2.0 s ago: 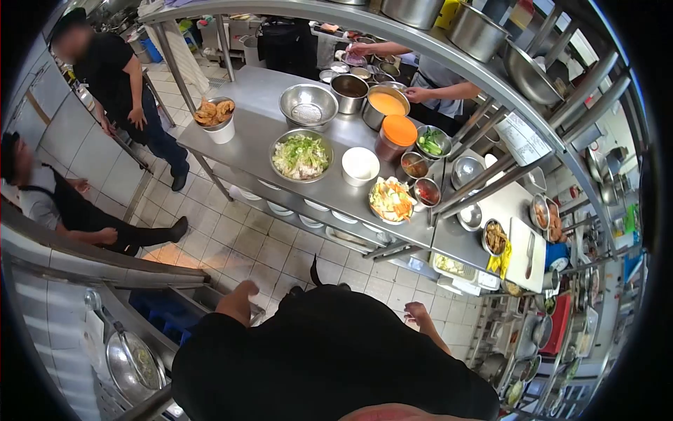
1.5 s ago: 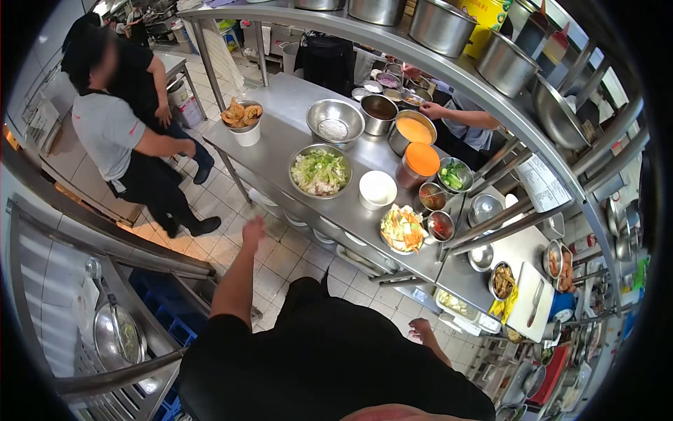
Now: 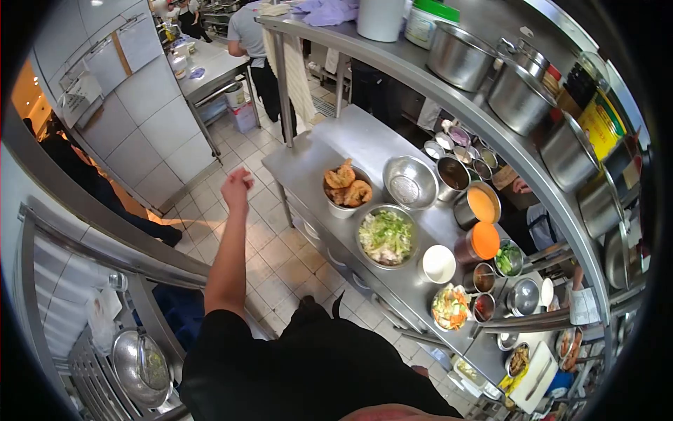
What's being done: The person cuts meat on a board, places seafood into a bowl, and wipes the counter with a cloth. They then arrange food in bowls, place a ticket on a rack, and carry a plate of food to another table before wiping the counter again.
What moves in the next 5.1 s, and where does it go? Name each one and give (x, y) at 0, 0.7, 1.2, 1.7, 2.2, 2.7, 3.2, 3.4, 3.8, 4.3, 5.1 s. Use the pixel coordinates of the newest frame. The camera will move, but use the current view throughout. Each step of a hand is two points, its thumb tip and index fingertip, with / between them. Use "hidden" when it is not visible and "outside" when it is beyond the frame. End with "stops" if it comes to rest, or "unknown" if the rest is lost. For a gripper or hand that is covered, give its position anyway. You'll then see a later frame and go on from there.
left hand: (240, 170)/(244, 170) (178, 84)/(177, 77) (205, 85)/(205, 81) (208, 89)/(207, 85) (220, 91)/(219, 87) (216, 71)/(211, 74) (214, 64)/(207, 59) (216, 60)/(208, 56) (211, 63)/(217, 67) (214, 124)/(215, 121) (212, 128)/(213, 125)
right hand: (410, 365)/(409, 362) (355, 316)/(354, 317) (348, 340)/(348, 342) (360, 320)/(360, 321) (393, 256)/(392, 254) (386, 134)/(426, 112) (368, 128)/(379, 114) (359, 120)/(369, 102) (333, 95)/(346, 85) (262, 60)/(270, 49) (263, 42)/(270, 31)

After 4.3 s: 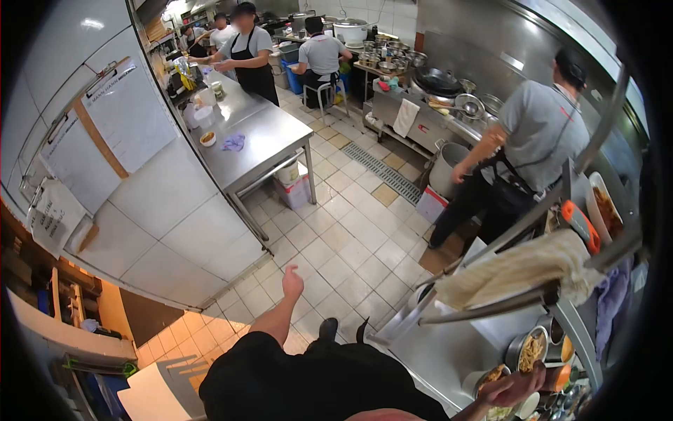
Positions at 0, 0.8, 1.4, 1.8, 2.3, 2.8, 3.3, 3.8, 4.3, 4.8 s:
white paper order ticket: hidden hidden hidden (246, 76) (240, 89) (263, 94) (336, 123) (374, 377) outside hidden
left hand: (294, 275)/(295, 267) (288, 274)/(288, 265) (282, 267)/(276, 259) (249, 138)/(255, 142) (234, 96)/(235, 97) (268, 109)/(267, 104) (333, 144)/(340, 138) (366, 363)/(380, 361) outside unknown
right hand: (520, 377)/(539, 367) (487, 265)/(525, 270) (493, 284)/(523, 282) (490, 278)/(520, 282) (414, 262)/(441, 263) (340, 185)/(359, 179) (353, 129)/(354, 133) (382, 385)/(385, 386) outside unknown

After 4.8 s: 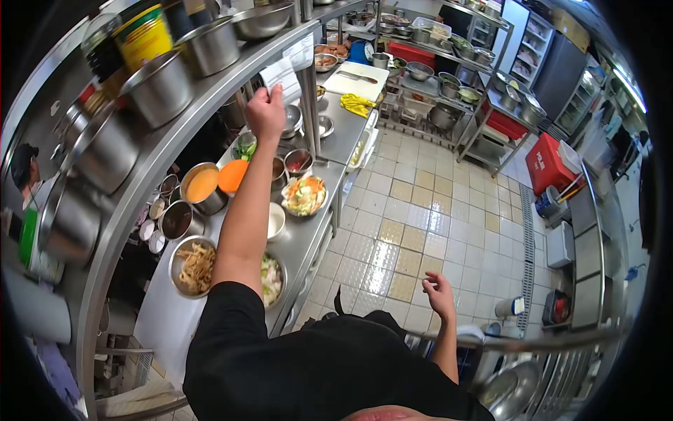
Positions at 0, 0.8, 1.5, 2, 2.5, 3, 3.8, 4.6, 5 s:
white paper order ticket: (280, 81) (283, 60) hidden hidden hidden hidden hidden hidden hidden
cleaver with red handle: (356, 77) (356, 77) (356, 71) (348, 94) (347, 93) (346, 95) (350, 104) (352, 103) (359, 88)
left hand: (279, 87)/(274, 102) (284, 64)/(272, 70) (382, 75)/(376, 72) (372, 76)/(366, 76) (372, 75)/(366, 76) (368, 75)/(364, 77) (373, 84)/(369, 85) (375, 79)/(372, 82) (380, 67)/(377, 68)
right hand: (425, 282)/(428, 273) (436, 118)/(433, 111) (386, 59)/(379, 58) (324, 41)/(322, 39) (317, 54)/(316, 53) (322, 26)/(319, 29) (370, 70)/(360, 66) (376, 71)/(366, 67) (377, 69)/(370, 65)

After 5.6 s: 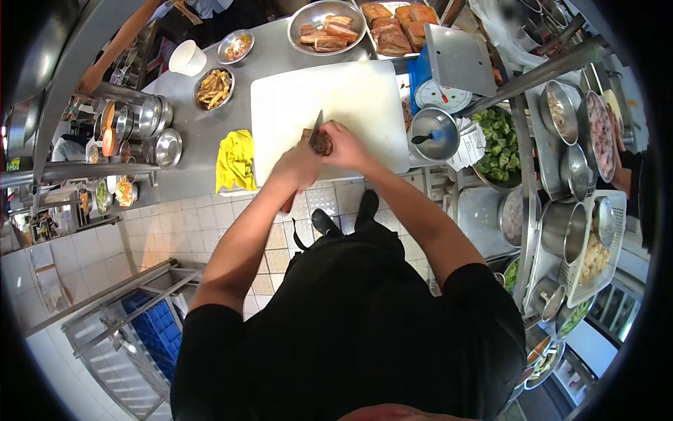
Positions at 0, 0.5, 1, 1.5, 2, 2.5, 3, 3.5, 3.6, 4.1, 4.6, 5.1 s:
cleaver with red handle: (314, 135) (321, 135) (301, 138) (307, 124) (301, 142) (312, 130) (314, 135) (314, 141) (314, 142) (313, 144) (301, 135) (256, 165)
block of roast pork: (319, 142) (317, 142) (309, 144) (311, 143) (310, 145) (310, 141) (313, 144) (310, 143) (310, 144) (310, 142) (298, 151) (284, 167)
left hand: (309, 163)/(302, 157) (311, 175)/(305, 163) (288, 172)/(284, 162) (292, 163)/(288, 154) (291, 166)/(290, 159) (300, 167)/(295, 159) (301, 174)/(297, 165) (306, 179)/(298, 165) (307, 176)/(299, 164) (307, 177)/(300, 168) (287, 194)/(279, 183) (245, 228)/(240, 217)
right hand: (324, 155)/(326, 133) (325, 155)/(328, 132) (314, 157)/(314, 135) (314, 154)/(313, 135) (314, 155)/(313, 137) (315, 154)/(315, 133) (324, 160)/(328, 140) (323, 159)/(324, 141) (322, 160)/(323, 142) (324, 160)/(325, 140) (309, 168)/(304, 143) (286, 176)/(277, 157)

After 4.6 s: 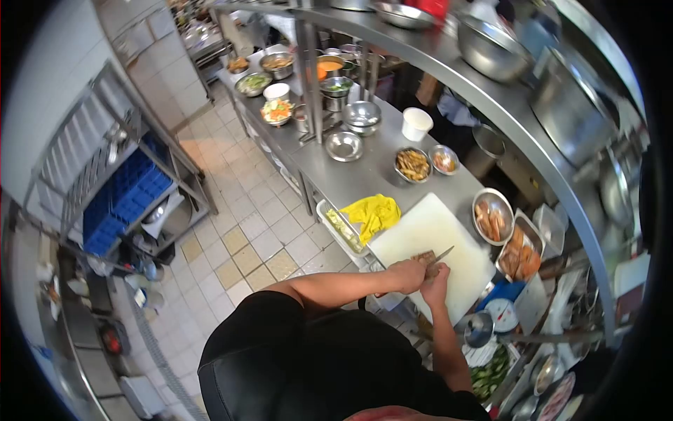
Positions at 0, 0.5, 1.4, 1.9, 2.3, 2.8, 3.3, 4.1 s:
cleaver with red handle: (437, 258) (402, 240) (423, 246) (430, 243) (426, 244) (431, 247) stops
block of roast pork: (428, 263) (410, 260) hidden hidden hidden hidden hidden hidden
small steel mixing bowl: (362, 114) (362, 114) (362, 114) (362, 114) (362, 114) (364, 114) (363, 96) (388, 419)
left hand: (415, 278)/(415, 268) (366, 262)/(368, 253) (402, 266)/(418, 252) (412, 263)/(427, 256) (414, 249)/(424, 239) (359, 128)/(359, 119) (368, 103)/(366, 102) outside
right hand: (420, 277)/(437, 264) (403, 265)/(414, 251) (526, 230)/(535, 225) (474, 279)/(483, 275) (345, 402)/(342, 403) (301, 405)/(296, 404) (344, 381)/(347, 381) outside

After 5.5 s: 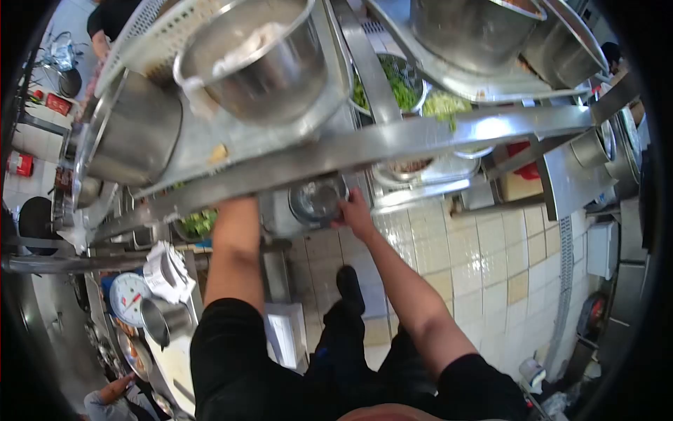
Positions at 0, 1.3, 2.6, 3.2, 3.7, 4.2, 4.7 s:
small steel mixing bowl: (318, 200) (77, 322) (81, 322) (77, 334) (234, 404) (291, 379) (290, 371)
handful of raw white seafood: hidden (78, 322) (80, 325) (78, 335) (234, 399) (291, 379) (288, 373)
left hand: (264, 150)/(257, 145) (57, 320)/(55, 313) (60, 313)/(58, 307) (72, 344)/(57, 324) (246, 409)/(223, 392) (254, 362)/(252, 362) (256, 362)/(251, 362)
right hand: (339, 203)/(344, 198) (78, 317)/(76, 308) (68, 300)/(75, 300) (81, 326)/(78, 317) (246, 396)/(239, 388) (306, 370)/(300, 367) (300, 362)/(295, 360)

